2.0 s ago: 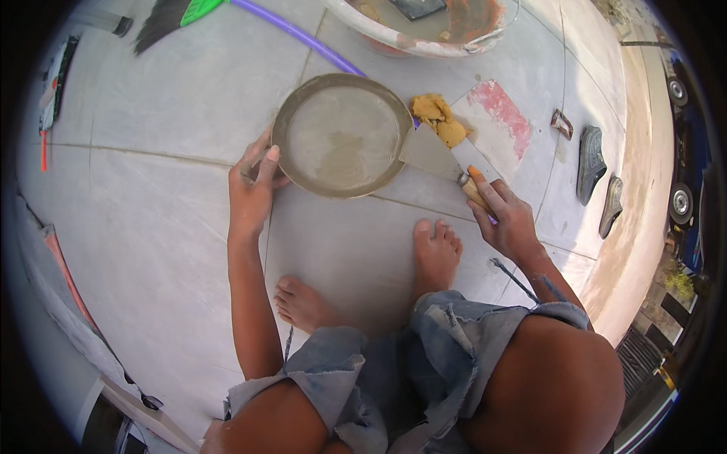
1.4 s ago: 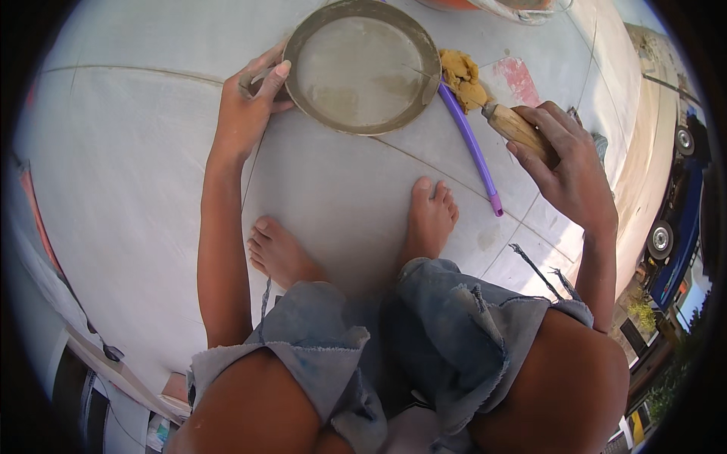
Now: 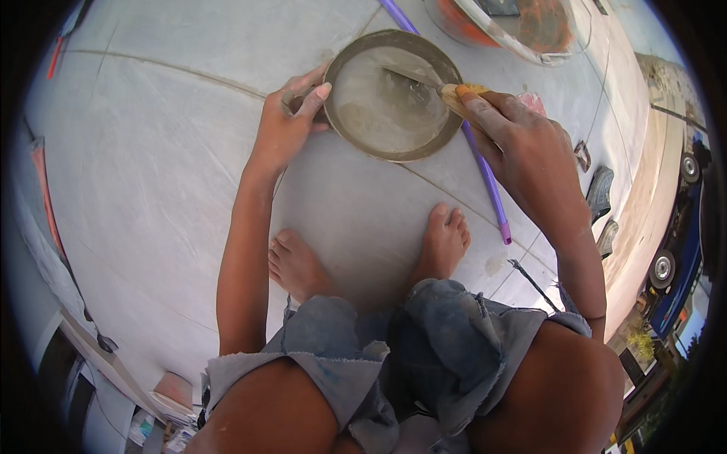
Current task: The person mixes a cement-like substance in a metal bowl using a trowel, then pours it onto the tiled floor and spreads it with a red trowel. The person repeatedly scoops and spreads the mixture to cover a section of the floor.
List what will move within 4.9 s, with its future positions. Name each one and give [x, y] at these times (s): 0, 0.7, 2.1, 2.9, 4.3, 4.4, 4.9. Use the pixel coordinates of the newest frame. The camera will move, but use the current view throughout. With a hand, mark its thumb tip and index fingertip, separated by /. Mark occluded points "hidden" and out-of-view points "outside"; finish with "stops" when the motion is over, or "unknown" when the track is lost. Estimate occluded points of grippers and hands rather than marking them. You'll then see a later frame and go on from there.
trowel with wooden handle: [445, 91] [464, 105] [431, 132] stops
left hand: [329, 80]/[330, 65] [327, 77]/[328, 61] [319, 85]/[317, 72] stops
right hand: [487, 129]/[470, 97] [503, 128]/[492, 115] [467, 153]/[454, 135] [492, 34]/[486, 28] [484, 12]/[481, 9] [485, 28]/[488, 26] [497, 6]/outside

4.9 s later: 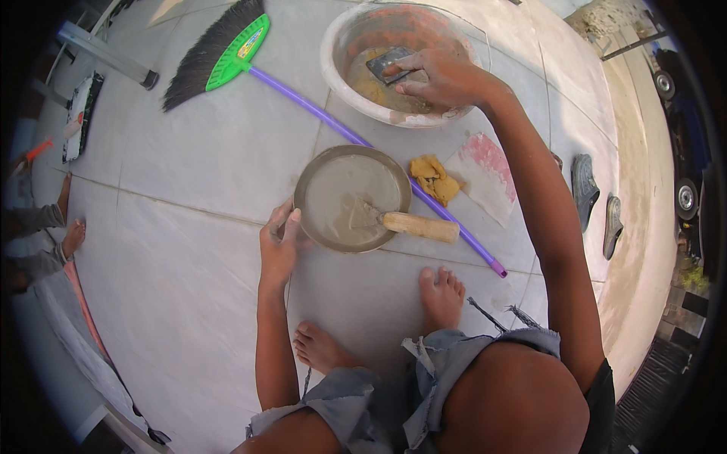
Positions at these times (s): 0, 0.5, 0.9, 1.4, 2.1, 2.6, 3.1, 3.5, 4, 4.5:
yellow sponge: [434, 179] [428, 177] [444, 182] [406, 83] [428, 81] [448, 63] [360, 158] [359, 169] [353, 175] [359, 180]
left hand: [296, 210]/[297, 198] [297, 206]/[297, 195] [298, 207]/[297, 195] [300, 205]/[301, 192] [310, 199]/[311, 185] [307, 203]/[309, 188] [301, 206]/[303, 194] stops
right hand: [404, 87]/[394, 73] [435, 179]/[420, 160] [450, 180]/[443, 165] [414, 82]/[402, 70] [440, 80]/[425, 72] [429, 35]/[421, 45] [340, 155]/[338, 149] [324, 157]/[336, 173] [318, 158]/[335, 180] [322, 137]/[357, 186]

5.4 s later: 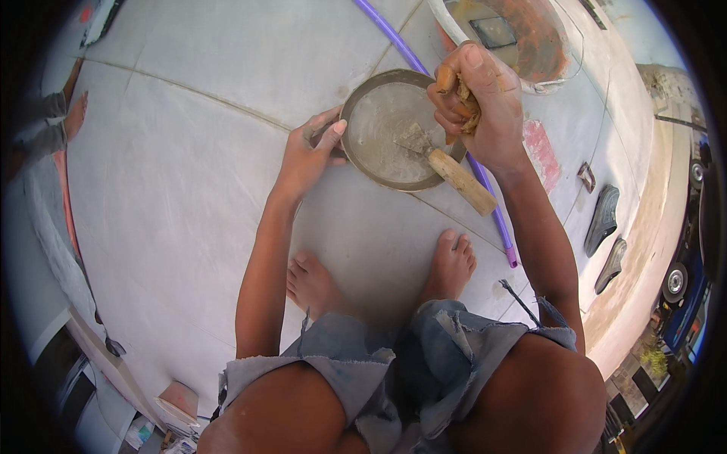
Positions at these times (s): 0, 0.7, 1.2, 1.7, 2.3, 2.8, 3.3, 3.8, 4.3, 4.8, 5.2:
trowel with wooden handle: [433, 155] [434, 155] [431, 174] [447, 161] [430, 155] [433, 156] [434, 159] [441, 147] [441, 156] [435, 169] [435, 165]
yellow sponge: [457, 96] [492, 45] stops
left hand: [345, 119]/[343, 111] [343, 122]/[342, 113] [345, 120]/[342, 112] [344, 121]/[342, 113] [346, 122]/[346, 114] [352, 121]/[354, 111] [357, 119]/[350, 106] [361, 117]/[352, 105] [356, 115]/[349, 107] stops
right hand: [473, 52]/[447, 71] [471, 158]/[490, 145] [451, 194]/[461, 162] [459, 196]/[467, 168] [448, 188]/[456, 157] [453, 185]/[456, 158] [455, 181]/[458, 150] [460, 176]/[462, 148] [463, 180]/[462, 152] [462, 180]/[463, 151] [459, 186]/[458, 156]

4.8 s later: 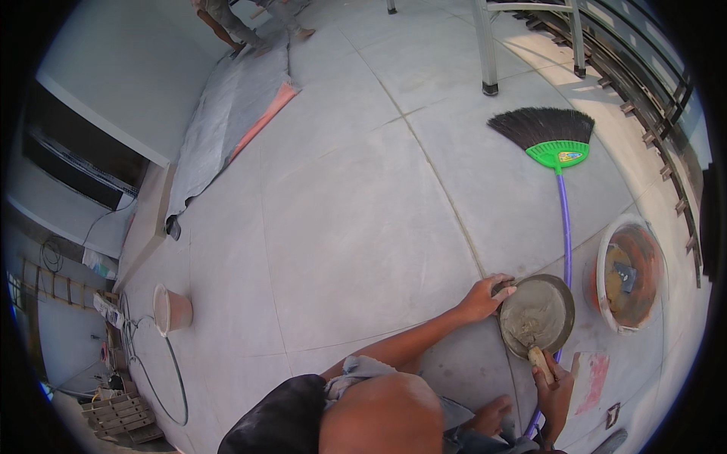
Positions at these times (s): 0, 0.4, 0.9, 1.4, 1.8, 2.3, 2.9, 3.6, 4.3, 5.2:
left hand: [516, 288]/[513, 280] [515, 289]/[512, 280] [513, 289]/[510, 279] [514, 288]/[510, 278] [514, 288]/[510, 278] [514, 286]/[510, 277] [510, 288]/[507, 279] [507, 285]/[501, 276] stops

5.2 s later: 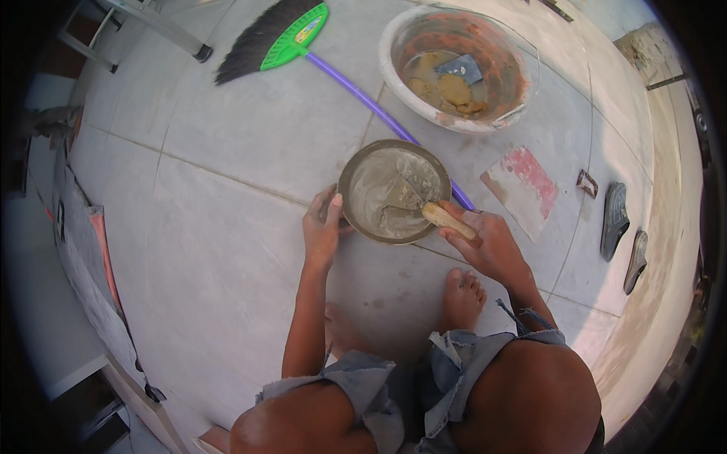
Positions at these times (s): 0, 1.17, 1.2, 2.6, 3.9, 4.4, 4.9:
left hand: [337, 192]/[334, 187] [338, 195]/[334, 191] [338, 195]/[335, 191] [338, 192]/[335, 188] [334, 194]/[331, 190] [329, 234]/[321, 223] [322, 238]/[310, 224]
right hand: [443, 238]/[445, 210] [441, 240]/[442, 211] [442, 242]/[442, 212] [440, 238]/[441, 206] [437, 240]/[440, 210] [511, 186]/[535, 151] [533, 201]/[548, 160]

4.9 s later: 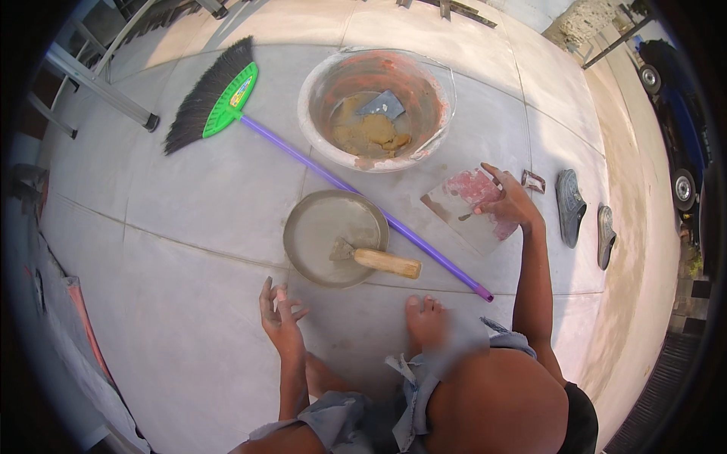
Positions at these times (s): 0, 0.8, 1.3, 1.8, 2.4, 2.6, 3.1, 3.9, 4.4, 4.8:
yellow sponge: [379, 131] [379, 131] [368, 136] [346, 82] [345, 111] [327, 98] [335, 66] [337, 89] [325, 93] [337, 72]
flat red cement-stained scraper: [469, 209] [261, 227] [252, 118] [314, 117] [307, 123] [306, 108] [335, 123] [343, 131] [338, 134] [345, 129]
left hand: [281, 292]/[269, 279] [255, 259]/[259, 236] [218, 123]/[220, 119] [269, 94]/[279, 95] [277, 104]/[288, 103] [289, 100]/[300, 101] [302, 103]/[309, 101] [303, 109]/[313, 109] [310, 105]/[315, 98] [311, 106]/[316, 101]
right hand: [479, 214]/[487, 171] [364, 196]/[352, 143] [382, 137]/[378, 126] [348, 98]/[343, 67] [351, 145]/[330, 109] [342, 124]/[323, 84] [337, 95]/[319, 66] [337, 89]/[339, 91] [330, 93]/[320, 70] [334, 81]/[323, 62]

